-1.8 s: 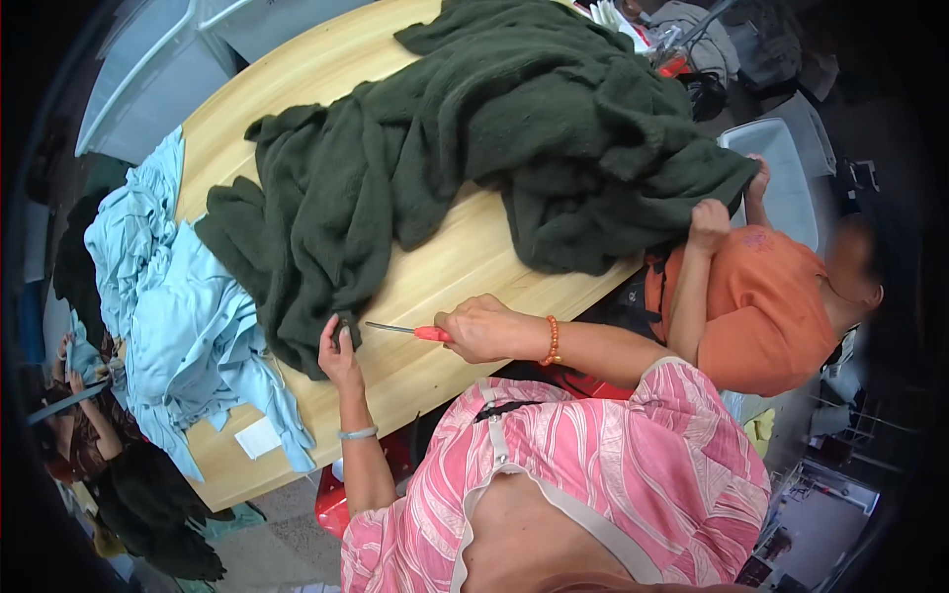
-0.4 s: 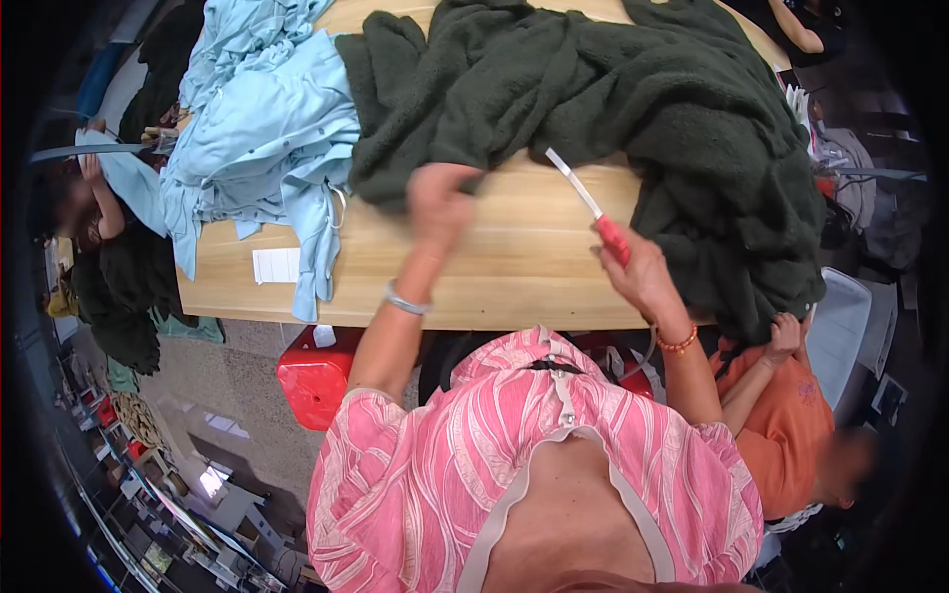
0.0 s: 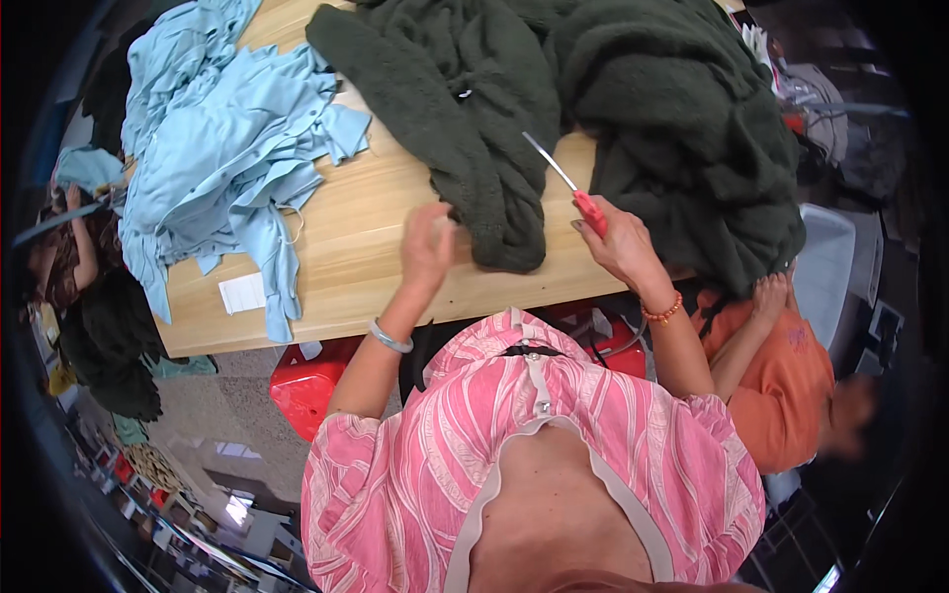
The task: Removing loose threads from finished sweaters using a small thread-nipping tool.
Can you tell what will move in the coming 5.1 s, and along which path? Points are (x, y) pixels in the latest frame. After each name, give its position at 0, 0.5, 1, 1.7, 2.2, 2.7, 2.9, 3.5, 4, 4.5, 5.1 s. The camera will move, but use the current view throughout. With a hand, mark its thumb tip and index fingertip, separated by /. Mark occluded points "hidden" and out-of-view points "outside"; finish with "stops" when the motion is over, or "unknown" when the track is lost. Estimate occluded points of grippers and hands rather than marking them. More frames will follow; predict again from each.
red-handled tool with long metal tip: (587, 209) (596, 216) (606, 229) (589, 262) (598, 261) (593, 231) (590, 221) (600, 250) (590, 220) (681, 271) (729, 168)
dark green knit sweater: (460, 119) (474, 121) (463, 117) (471, 118) (500, 113) (478, 105) (471, 97) (454, 85) (451, 80) (544, 98) (633, 125)
left hand: (452, 226)/(449, 207) (467, 113)/(461, 105) (412, 99)/(384, 75) (418, 94)/(381, 97) outside (520, 154)/(530, 134) (498, 122)/(483, 100) (471, 49)/(452, 44) (451, 131)/(426, 127) (581, 118)/(584, 81) (674, 157)/(665, 174)
right hand: (582, 224)/(587, 204) (584, 230)/(589, 212) (598, 239)/(605, 222) (585, 272)/(591, 253) (592, 271)/(598, 255) (593, 246)/(601, 236) (597, 233)/(603, 227) (594, 260)/(598, 241) (588, 243)/(595, 235) (661, 272)/(673, 248) (715, 162)/(719, 133)

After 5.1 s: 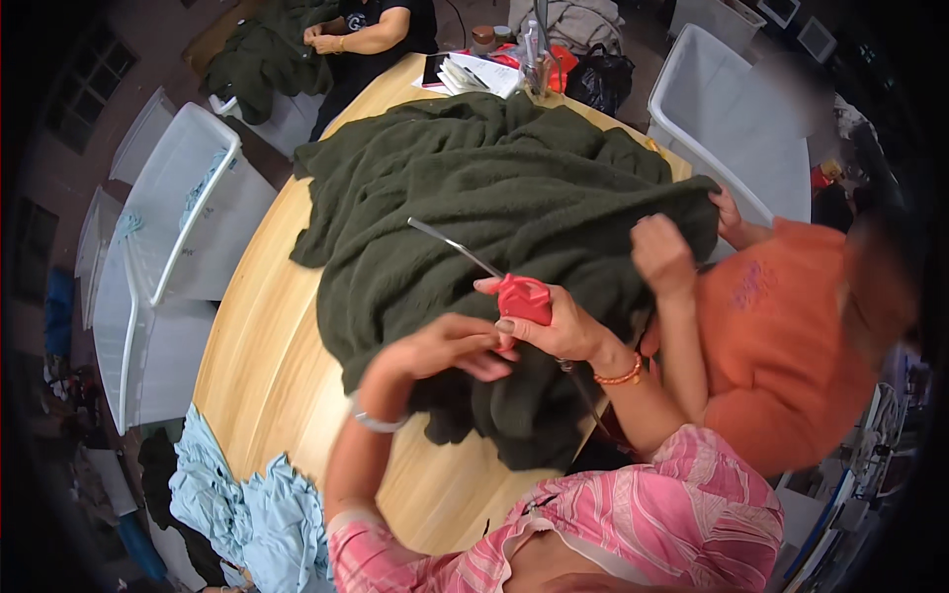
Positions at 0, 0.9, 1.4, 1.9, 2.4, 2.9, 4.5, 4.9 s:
red-handled tool with long metal tip: (522, 299) (547, 314) (588, 280) (679, 229) (655, 232) (669, 198) (521, 401) (493, 410)
dark green knit sweater: (371, 156) (371, 156) (371, 156) (371, 156) (353, 185) (324, 257) (352, 450) (345, 457)
dark green knit sweater: hidden (316, 218) (301, 348) (345, 388) (427, 509) stops
left hand: (493, 338)/(508, 346) (340, 229)/(331, 202) (291, 380)/(276, 367) (301, 331)/(289, 337) (354, 243)/(328, 220) (258, 248)/(267, 239) (371, 530)/(335, 533) (361, 464)/(336, 446)
right hand: (504, 324)/(484, 286) (529, 328)/(535, 340) (576, 294)/(579, 303) (653, 241)/(648, 231) (641, 230)/(642, 226) (667, 197)/(676, 181) (524, 413)/(512, 394) (496, 428)/(489, 405)

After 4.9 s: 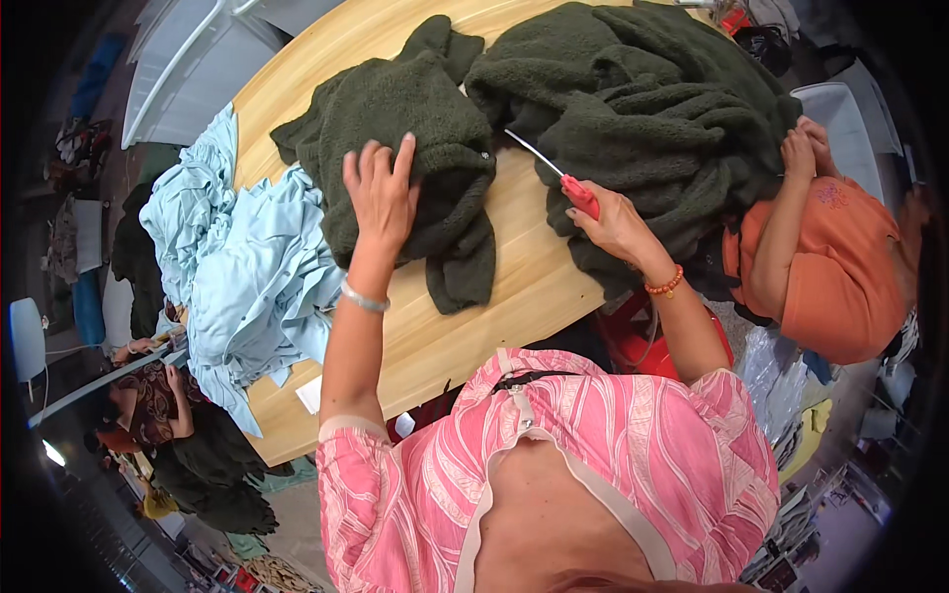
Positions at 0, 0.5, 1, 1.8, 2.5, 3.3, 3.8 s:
red-handled tool with long metal tip: (578, 194) (577, 200) (550, 202) (697, 106) (717, 134) (714, 80) outside
dark green knit sweater: (408, 156) (385, 196) (387, 194) (467, 164) (493, 180) (517, 167) (445, 95)
left hand: (407, 185)/(401, 144) (333, 304)/(327, 292) (336, 284)/(344, 265) (366, 249)/(351, 232) (377, 285)/(377, 272) (324, 276)/(359, 264) (144, 23)/outside
right hand: (572, 211)/(575, 189) (574, 214)/(571, 191) (551, 219)/(542, 198) (651, 121)/(652, 101) (686, 138)/(687, 118) (685, 88)/(685, 77) (624, 9)/outside

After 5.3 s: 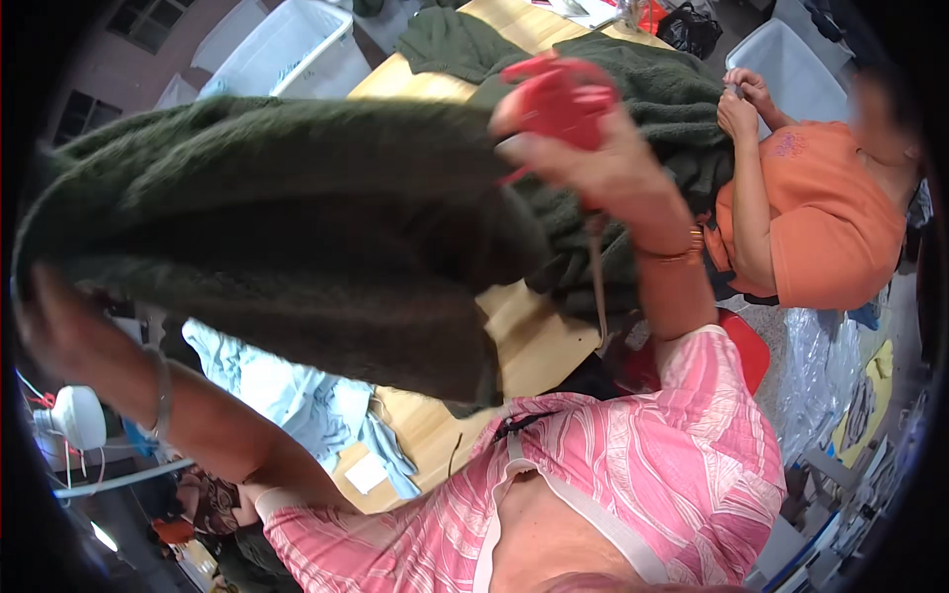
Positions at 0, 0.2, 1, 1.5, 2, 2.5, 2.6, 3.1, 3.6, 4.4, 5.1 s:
red-handled tool with long metal tip: (560, 104) (538, 211) (512, 295) (483, 293) (537, 293) (549, 313) (549, 315) (558, 319) (519, 322) (471, 322) (491, 330)
dark green knit sweater: (297, 222) (406, 254) (435, 279) (433, 275) (424, 274) (437, 274) (437, 275) (438, 276) (431, 277) stops
right hand: (510, 143)/(504, 116) (525, 241)/(514, 221) (510, 308)/(512, 290) (489, 310)/(503, 293) (537, 306)/(546, 289) (557, 323)/(564, 306) (556, 328)/(562, 312) (564, 330)/(568, 313) (525, 330)/(523, 313) (484, 331)/(491, 315) (497, 340)/(493, 322)

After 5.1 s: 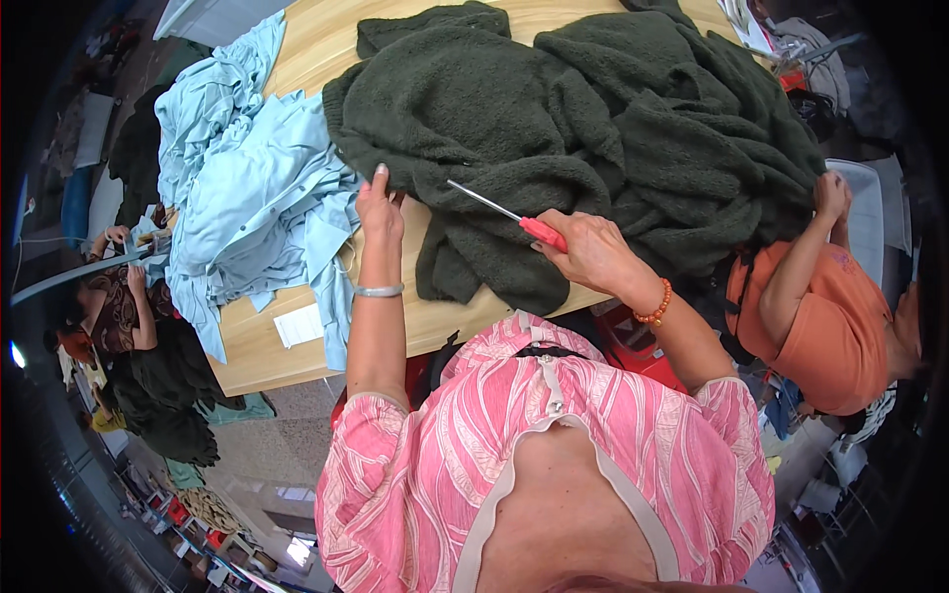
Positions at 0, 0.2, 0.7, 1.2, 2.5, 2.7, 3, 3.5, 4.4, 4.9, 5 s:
red-handled tool with long metal tip: (540, 231) (538, 231) (523, 255) (605, 162) (631, 248) (612, 280) (596, 248) (607, 278) (627, 292) (625, 303) (627, 304)
dark green knit sweater: (467, 141) (470, 141) (470, 138) (477, 183) (515, 201) (517, 199) (515, 195) (511, 196) stops
left hand: (382, 166)/(380, 162) (379, 167)/(377, 145) (396, 189)/(399, 174) (389, 186)/(368, 185) (538, 181)/(509, 157) (536, 178)/(534, 169) (519, 179)/(516, 170) (524, 209)/(521, 195) (534, 244)/(523, 238) (532, 223)/(530, 226) (527, 215)/(528, 206)
right hand: (542, 245)/(545, 224) (538, 246)/(544, 226) (529, 279)/(538, 260) (598, 176)/(599, 163) (621, 260)/(628, 243) (607, 292)/(618, 282) (597, 266)/(608, 253) (607, 289)/(616, 277) (623, 302)/(628, 287) (624, 315)/(630, 299) (626, 317)/(631, 300)

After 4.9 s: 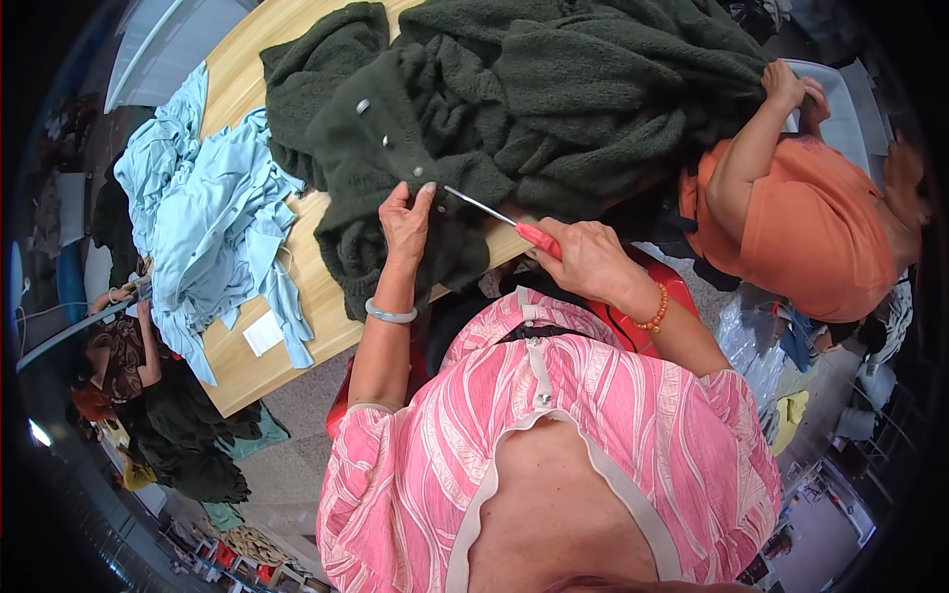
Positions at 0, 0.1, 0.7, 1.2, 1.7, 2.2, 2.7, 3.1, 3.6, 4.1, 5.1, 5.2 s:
red-handled tool with long metal tip: (535, 237) (540, 238) (539, 242) (538, 253) (585, 198) (630, 144) (557, 159) (517, 178) (508, 181) (518, 173) (505, 178) (500, 174)
dark green knit sweater: (400, 163) (401, 165) (405, 162) (421, 158) outside (578, 10) stops
dark green knit sweater: (314, 86) (314, 86) (314, 86) (314, 86) (314, 86) (333, 105) (400, 147) (416, 166) (412, 175) (402, 172) stops
left hand: (430, 183)/(430, 187) (422, 177)/(423, 168) (410, 174)/(412, 163) (369, 209)/(365, 196) (764, 102)/(767, 61) (360, 148)/(346, 129) (394, 111)/(382, 99) (426, 136)/(426, 136) (380, 118)/(393, 126) (416, 129)/(426, 144) (418, 138)/(420, 129) (415, 139)/(417, 130)
right hand: (537, 250)/(542, 232) (541, 252)/(545, 234) (542, 260)/(548, 242) (544, 273)/(546, 252) (593, 167)/(601, 164) (615, 151)/(625, 127) (552, 170)/(550, 137) (516, 195)/(517, 174) (511, 191)/(506, 166) (516, 184)/(518, 166) (506, 188)/(511, 168) (502, 186)/(507, 166)

